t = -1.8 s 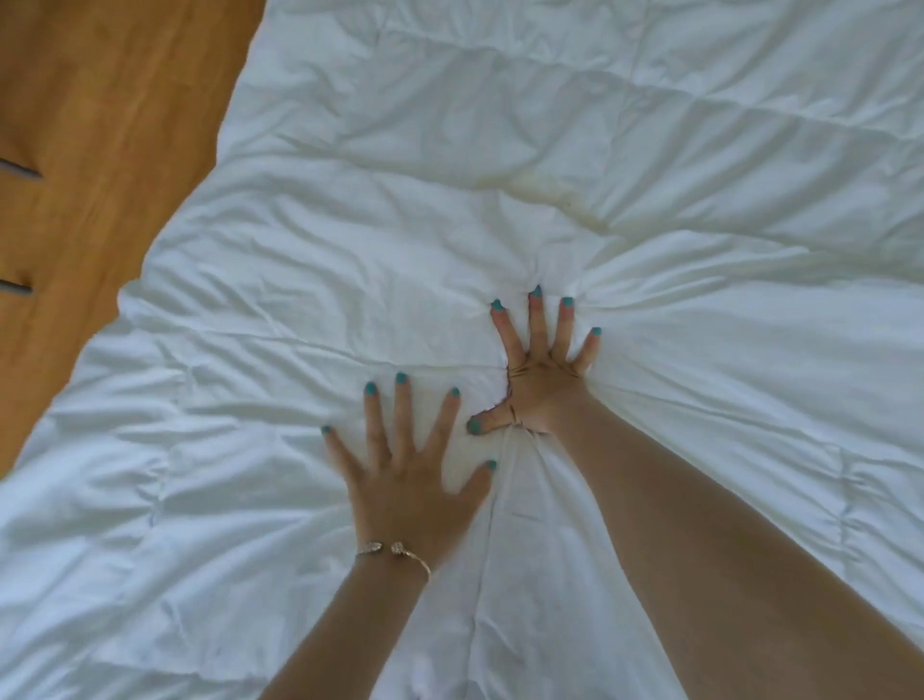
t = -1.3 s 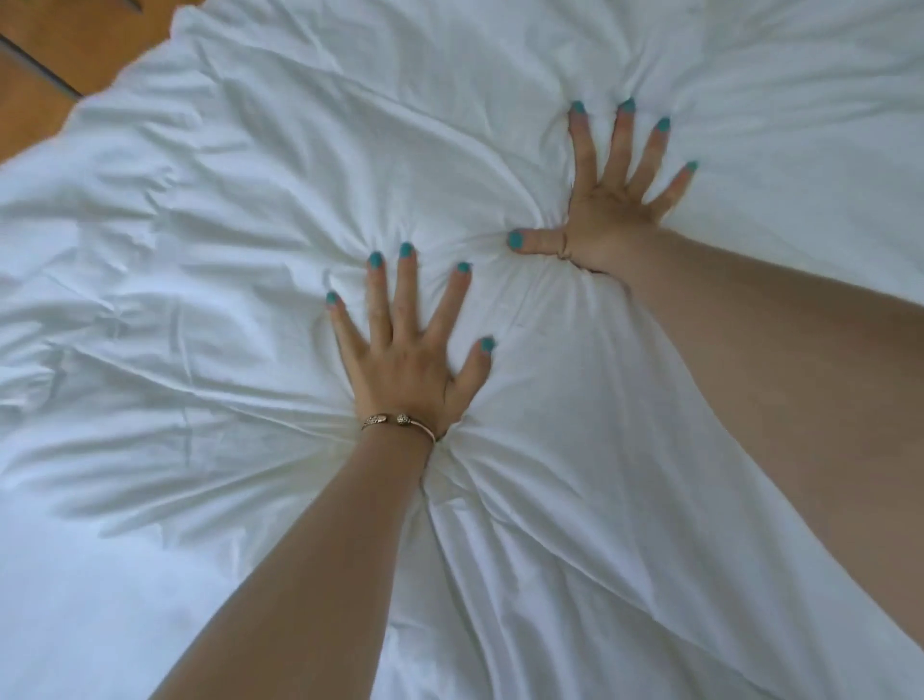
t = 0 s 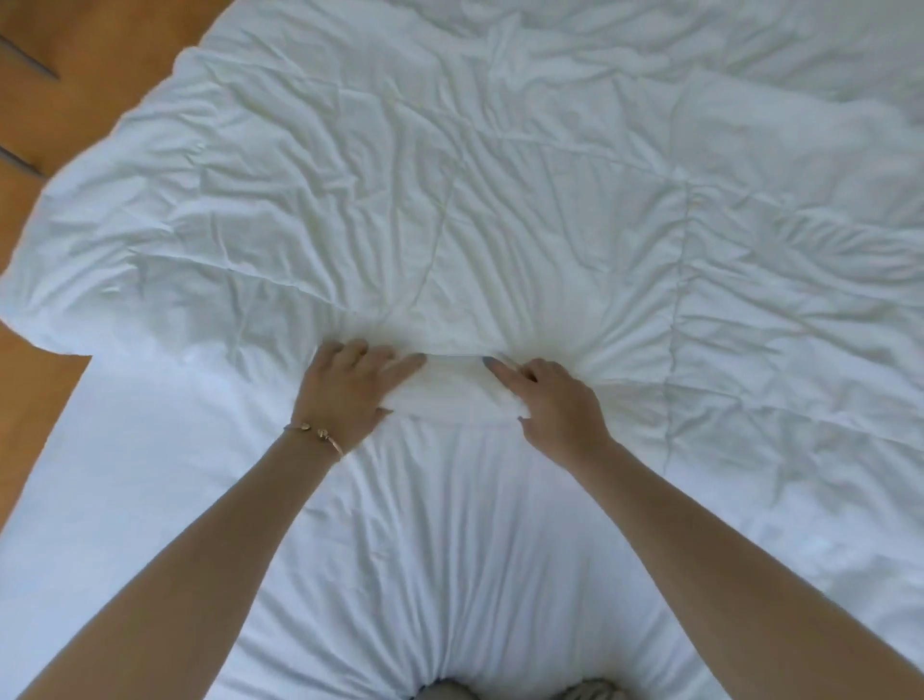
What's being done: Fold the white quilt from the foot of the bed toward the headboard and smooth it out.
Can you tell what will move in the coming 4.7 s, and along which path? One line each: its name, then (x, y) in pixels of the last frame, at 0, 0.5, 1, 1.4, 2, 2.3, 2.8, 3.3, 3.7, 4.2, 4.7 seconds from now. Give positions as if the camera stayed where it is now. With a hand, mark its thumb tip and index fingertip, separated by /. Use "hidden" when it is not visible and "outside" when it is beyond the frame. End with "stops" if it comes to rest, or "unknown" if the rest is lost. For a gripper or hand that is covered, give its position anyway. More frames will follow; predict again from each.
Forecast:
white quilt: (534, 217) (473, 149) (302, 125) (261, 156) (279, 155) (287, 154) (588, 185) (819, 290) outside (901, 324) (884, 367)
left hand: (393, 415)/(415, 356) (282, 422)/(299, 332) (125, 345)/(158, 279) (67, 356)/(83, 354) outside (168, 266)/(144, 235) (410, 301)/(382, 265) (805, 579)/(815, 499) (891, 581)/(844, 524) (904, 545)/(876, 428) (863, 510)/(839, 417)
right hand: (519, 417)/(490, 355) (342, 431)/(332, 337) (292, 362)/(186, 322) (283, 390)/(186, 362) unknown

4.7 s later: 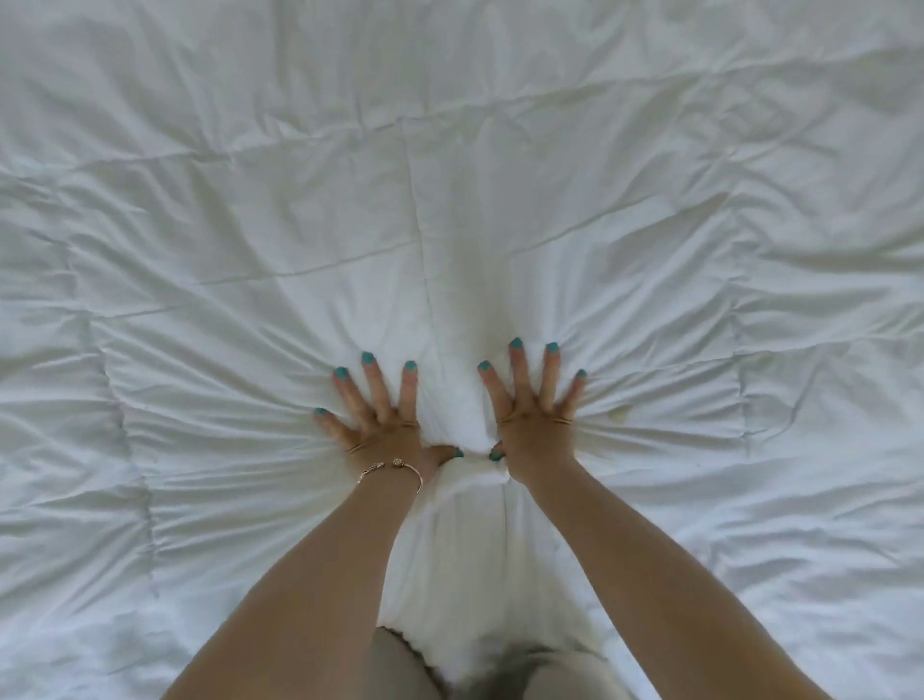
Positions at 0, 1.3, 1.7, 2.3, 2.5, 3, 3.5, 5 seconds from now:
left hand: (466, 433)/(386, 358) (826, 479)/(799, 412) outside outside outside outside outside (892, 441)/(890, 388)
right hand: (491, 448)/(498, 355) outside/(899, 387) outside outside outside outside outside outside

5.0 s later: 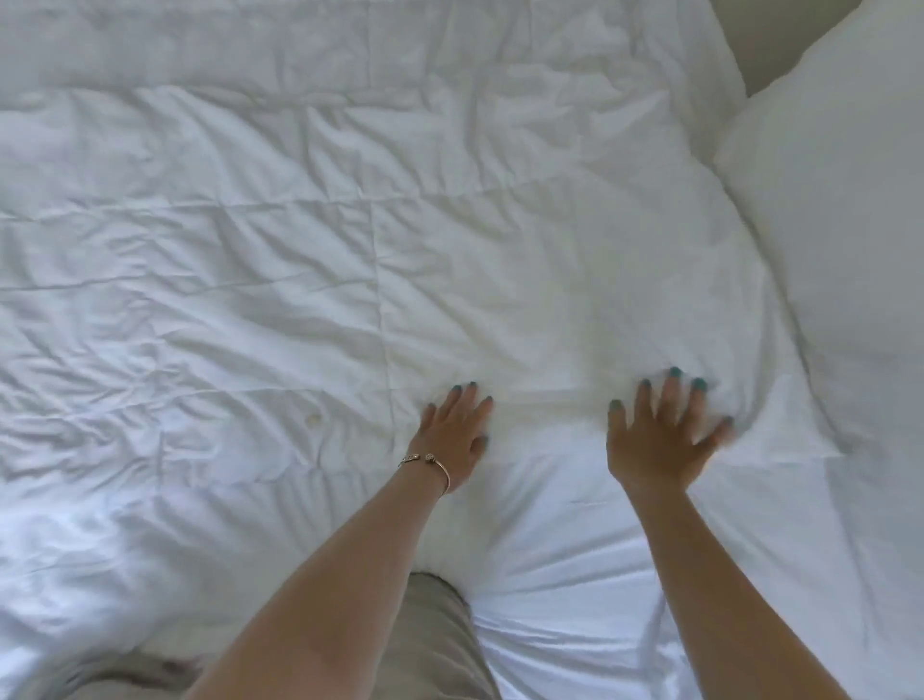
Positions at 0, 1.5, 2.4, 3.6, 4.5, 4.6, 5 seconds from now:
white quilt: (375, 245) (233, 110) stops
left hand: (480, 433)/(491, 394) outside outside outside outside outside outside
right hand: (619, 407)/(649, 384) outside outside outside outside outside outside

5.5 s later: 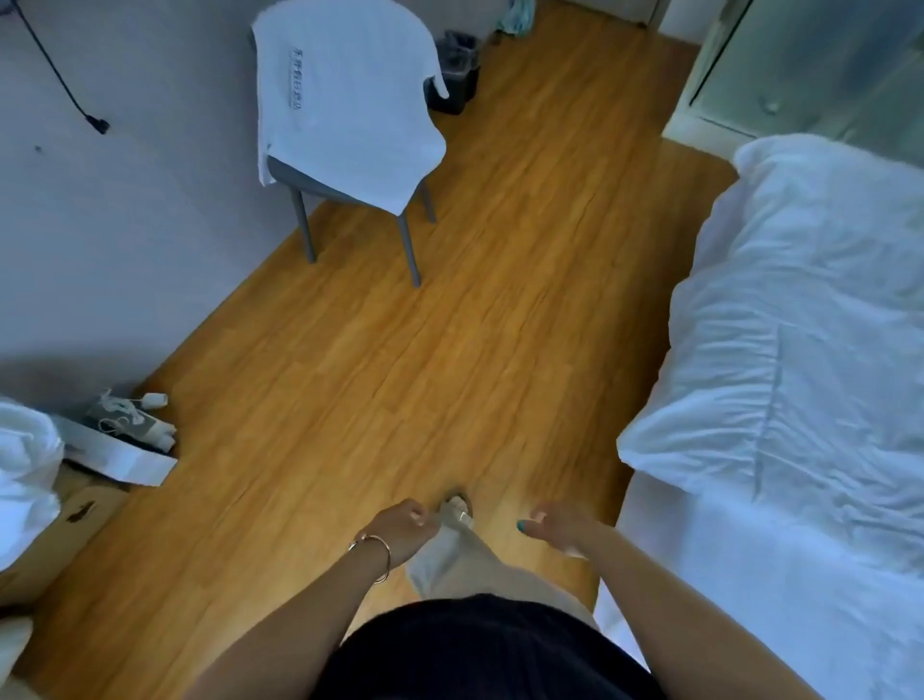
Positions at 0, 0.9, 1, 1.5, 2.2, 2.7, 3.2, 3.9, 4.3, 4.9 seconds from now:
white quilt: (808, 375) (808, 375) (808, 375) (808, 375) (847, 333) (869, 339) (877, 338) (900, 303) (900, 241) (893, 236)
left hand: (439, 521)/(428, 515) (690, 174)/(682, 181) (715, 178)/(708, 183) (774, 206)/(788, 213) (726, 227)/(744, 245) (778, 258)/(783, 261) (826, 269)/(834, 265) (795, 222)/(799, 234) (809, 162)/(830, 163) (811, 155)/(815, 159)
right hand: (518, 523)/(536, 516) (697, 214)/(705, 235) (722, 205)/(728, 226) (765, 237)/(781, 252) (799, 255)/(813, 252) (827, 282)/(852, 263) (912, 310)/outside (811, 250)/(833, 261) (817, 176)/(842, 188) (810, 154)/(840, 160)

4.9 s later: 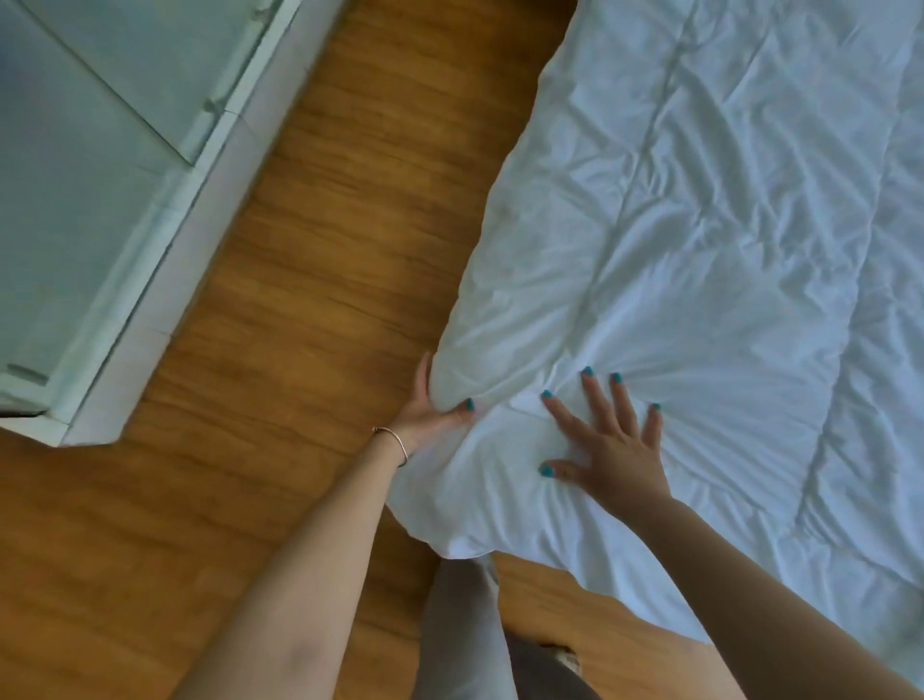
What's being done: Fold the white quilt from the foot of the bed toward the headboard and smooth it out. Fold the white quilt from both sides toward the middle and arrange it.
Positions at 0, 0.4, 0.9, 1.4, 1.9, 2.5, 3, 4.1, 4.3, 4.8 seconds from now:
white quilt: (707, 303) (703, 310) outside outside outside outside outside outside outside outside
left hand: (476, 408)/(429, 355) (438, 443)/(418, 418) outside outside outside outside outside outside outside outside
right hand: (542, 463)/(552, 389) (543, 465)/(552, 390) outside outside outside outside outside outside outside outside

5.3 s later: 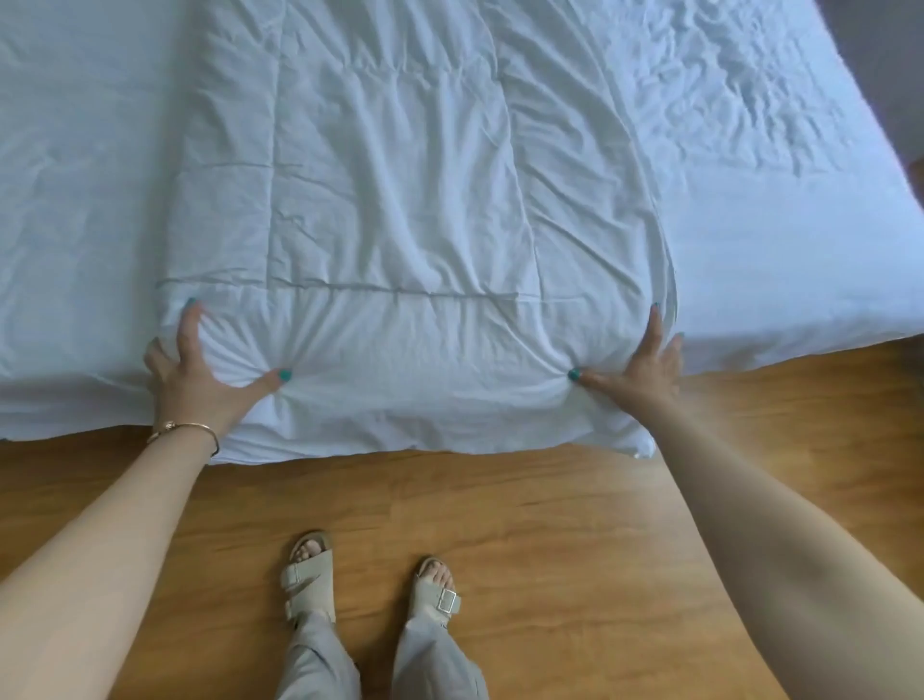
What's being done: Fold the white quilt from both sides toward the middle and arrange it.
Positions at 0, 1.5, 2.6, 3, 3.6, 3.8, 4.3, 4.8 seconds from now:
white quilt: (419, 202) (385, 178) outside stops
left hand: (285, 375)/(194, 301) (189, 516)/(219, 470) outside outside outside outside outside outside
right hand: (572, 374)/(656, 310) (589, 462)/(632, 384) outside outside outside outside outside outside

